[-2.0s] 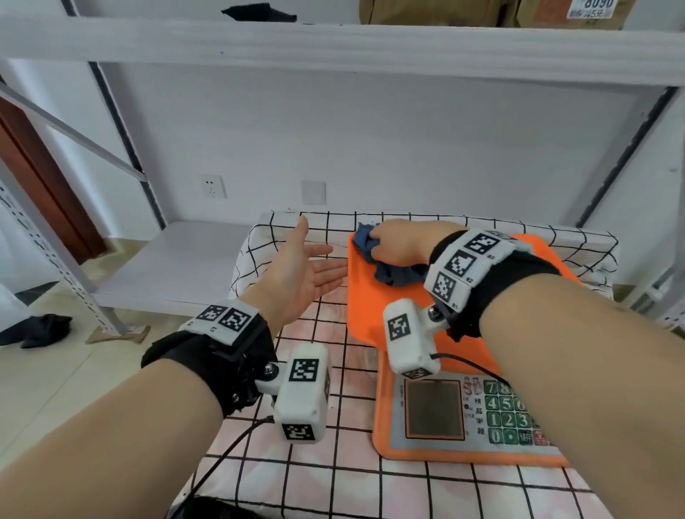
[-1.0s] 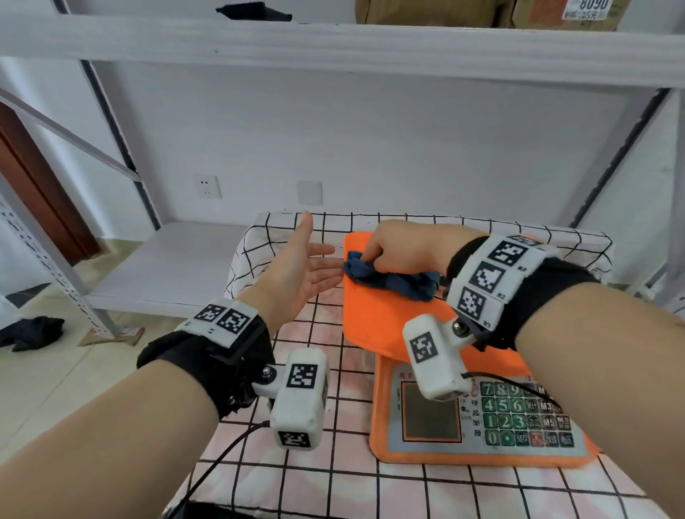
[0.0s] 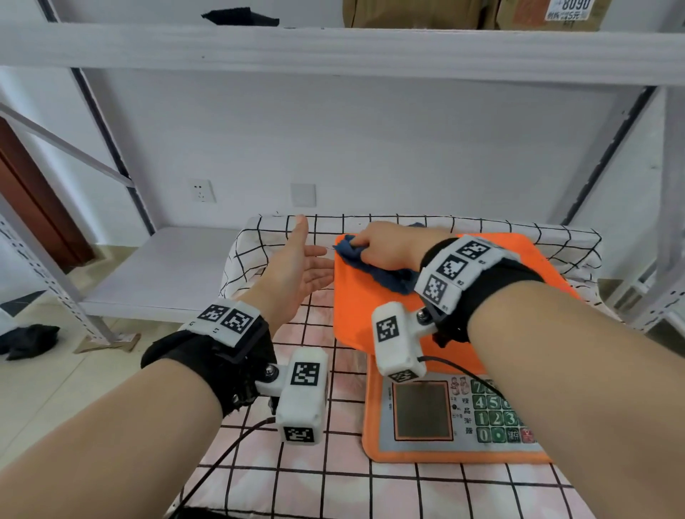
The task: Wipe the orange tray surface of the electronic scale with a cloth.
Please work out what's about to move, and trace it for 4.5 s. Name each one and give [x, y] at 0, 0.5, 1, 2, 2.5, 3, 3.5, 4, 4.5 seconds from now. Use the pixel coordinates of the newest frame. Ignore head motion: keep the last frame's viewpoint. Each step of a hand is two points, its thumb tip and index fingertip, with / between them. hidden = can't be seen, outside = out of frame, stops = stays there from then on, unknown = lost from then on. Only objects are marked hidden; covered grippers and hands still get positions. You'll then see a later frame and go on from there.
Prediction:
dark blue cloth: [380, 270] [395, 276] [390, 279] [379, 275] [378, 285] [387, 326] [399, 290] [423, 315] [393, 299]
left hand: [304, 215]/[328, 249] [305, 214]/[328, 249] [305, 214]/[328, 248] [304, 222]/[327, 253] [308, 243]/[329, 265] [338, 311]/[348, 323] [333, 286]/[344, 292] [332, 287]/[344, 292] [332, 288]/[339, 301]
right hand: [362, 253]/[366, 267] [381, 261]/[365, 264] [373, 262]/[349, 264] [368, 269]/[350, 263] [357, 302]/[359, 302] [390, 342]/[412, 371] [354, 332]/[342, 306] [391, 339]/[414, 361] [360, 345]/[372, 341]

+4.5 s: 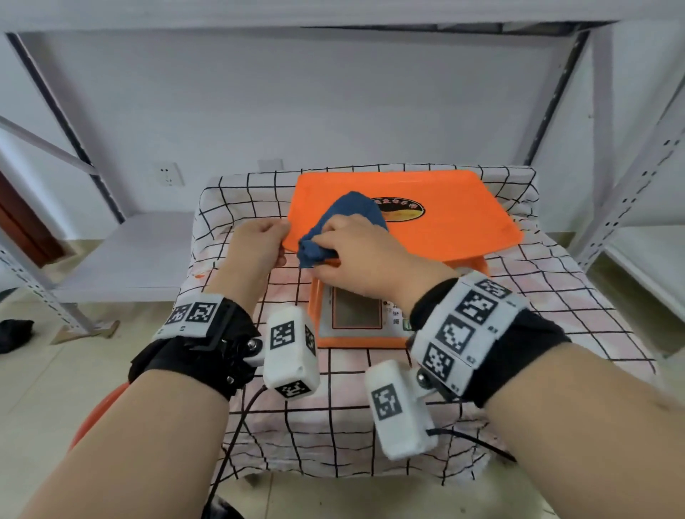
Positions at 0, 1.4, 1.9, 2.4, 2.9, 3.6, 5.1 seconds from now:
dark blue cloth: [340, 219] [436, 242] [324, 231] [359, 263] [476, 249] [475, 279] [467, 334]
left hand: [288, 223]/[295, 232] [281, 230]/[286, 248] [284, 230]/[286, 240] [275, 228]/[284, 238] [417, 267]/[401, 256] [412, 263]/[397, 257] [324, 246]/[324, 245]
right hand: [313, 262]/[326, 262] [427, 274]/[422, 256] [304, 269]/[298, 240] [345, 241]/[354, 250] [461, 239]/[483, 236] [457, 248]/[496, 254] [432, 333]/[428, 283]

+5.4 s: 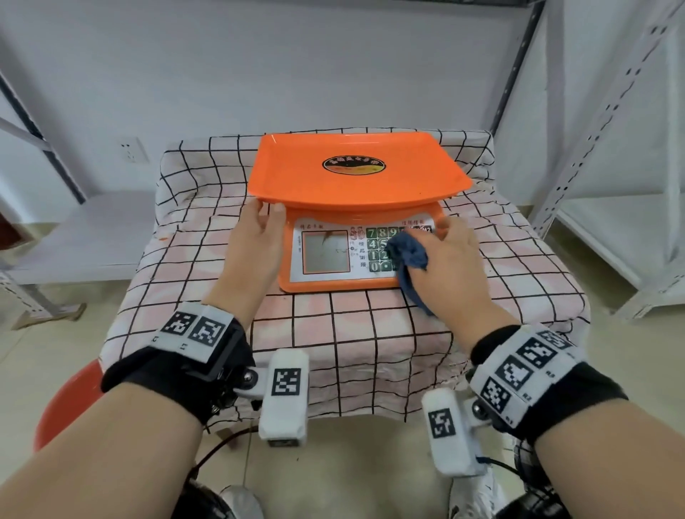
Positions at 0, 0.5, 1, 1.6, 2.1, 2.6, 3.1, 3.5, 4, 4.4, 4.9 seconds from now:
dark blue cloth: [409, 262] [436, 179] [426, 192] [358, 232] [448, 189] [325, 220] [300, 215] [336, 182] [288, 197] [276, 187] [277, 192]
left hand: [281, 197]/[284, 196] [269, 192]/[266, 192] [266, 182]/[261, 193] [247, 182]/[268, 200] [250, 173]/[258, 188] [223, 178]/[256, 184] [207, 170]/[230, 180] [253, 192]/[262, 198] [248, 194]/[256, 197] [251, 196]/[258, 202] [253, 193]/[259, 197]
right hand: [417, 255]/[408, 230] [443, 172]/[432, 171] [408, 153]/[403, 166] [352, 171]/[355, 181] [406, 176]/[420, 181] [297, 196]/[303, 211] [269, 178]/[277, 193] [301, 144]/[307, 123] [268, 191]/[264, 199] [266, 188]/[252, 191] [275, 196]/[259, 204]

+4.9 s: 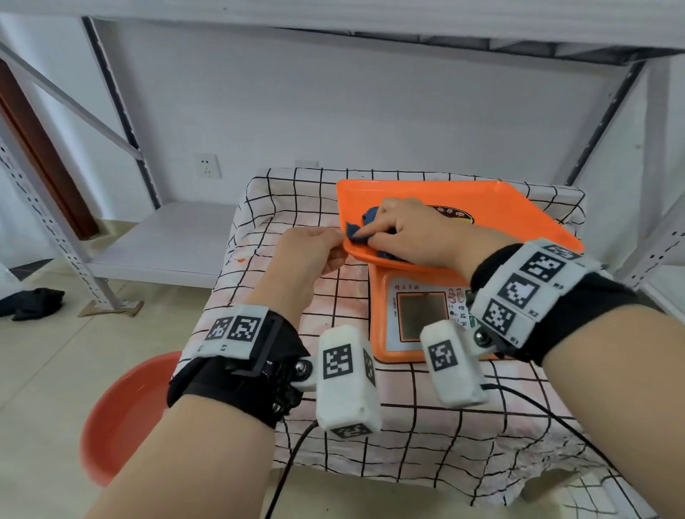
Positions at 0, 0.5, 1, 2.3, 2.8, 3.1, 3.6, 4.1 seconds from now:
dark blue cloth: [369, 233] [387, 235] [403, 245] [409, 252] [385, 244] [358, 241] [381, 243] [456, 253]
left hand: [344, 231]/[350, 236] [340, 230]/[348, 237] [340, 233]/[348, 236] [340, 233]/[349, 239] [342, 236]/[351, 238] [326, 219]/[345, 237] [331, 228]/[348, 240] [378, 246]/[372, 235]
right hand: [368, 238]/[348, 243] [377, 250]/[373, 260] [396, 249]/[376, 266] [399, 239]/[366, 255] [383, 251]/[344, 258] [354, 229]/[322, 225] [393, 248]/[351, 260] [452, 261]/[443, 264]

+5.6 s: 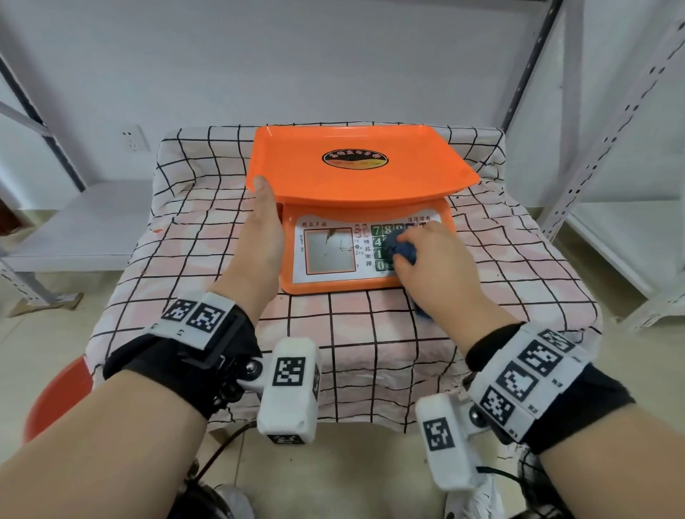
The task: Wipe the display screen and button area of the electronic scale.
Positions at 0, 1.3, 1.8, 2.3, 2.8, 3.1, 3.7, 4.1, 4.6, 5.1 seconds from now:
dark blue cloth: [402, 255] [349, 250] [348, 250] [360, 243] [329, 238] [312, 249] [290, 242] [277, 266] [382, 249] [336, 267]
left hand: [259, 176]/[302, 197] [280, 217]/[298, 221] [276, 221]/[290, 227] [271, 221]/[297, 212] [263, 217]/[285, 209] [259, 221]/[280, 217] [245, 225]/[265, 223] [240, 232]/[259, 228] [260, 235]/[278, 233] [263, 231]/[280, 233]
right hand: [400, 250]/[396, 241] [354, 252]/[344, 237] [349, 246]/[341, 234] [361, 240]/[346, 229] [329, 246]/[320, 223] [318, 238]/[299, 226] [303, 244]/[291, 236] [282, 276]/[263, 262] [392, 254]/[383, 252] [329, 285]/[321, 289]

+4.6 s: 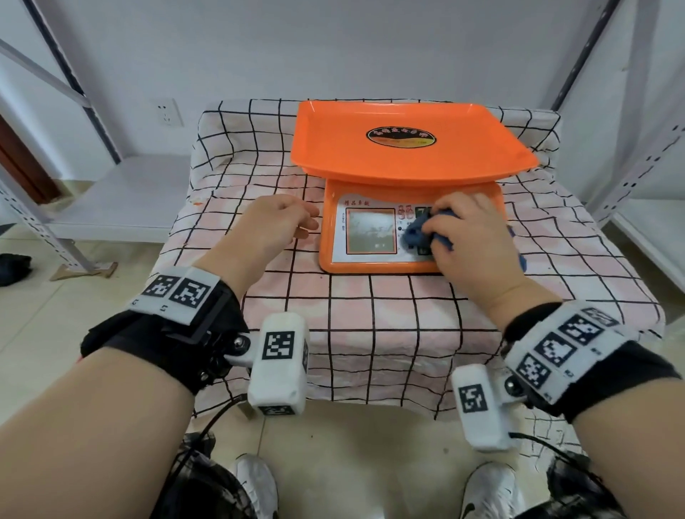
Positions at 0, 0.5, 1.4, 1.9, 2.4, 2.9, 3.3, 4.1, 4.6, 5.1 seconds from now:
dark blue cloth: [428, 233] [380, 249] [356, 244] [344, 230] [379, 261] [454, 248] [496, 268] [485, 265] [489, 253] [484, 267]
orange electronic scale: [412, 181] [412, 181] [412, 181] [412, 181] [412, 181] [412, 181] [412, 181] [412, 181] [412, 181] [434, 169]
left hand: [303, 212]/[322, 211] [307, 208]/[324, 211] [310, 206]/[323, 211] [309, 207]/[323, 212] [323, 196]/[327, 201] [335, 189]/[329, 188] [336, 189]/[328, 188] [339, 187]/[332, 187] [329, 173]/[337, 169] [353, 129]/[382, 131]
right hand: [439, 239]/[428, 237] [372, 267]/[362, 271] [346, 255]/[334, 252] [341, 235]/[331, 214] [366, 226]/[357, 191] [445, 224]/[445, 205] [496, 214]/[483, 198] [490, 214]/[492, 226] [507, 204]/[496, 194] [473, 191]/[478, 202]

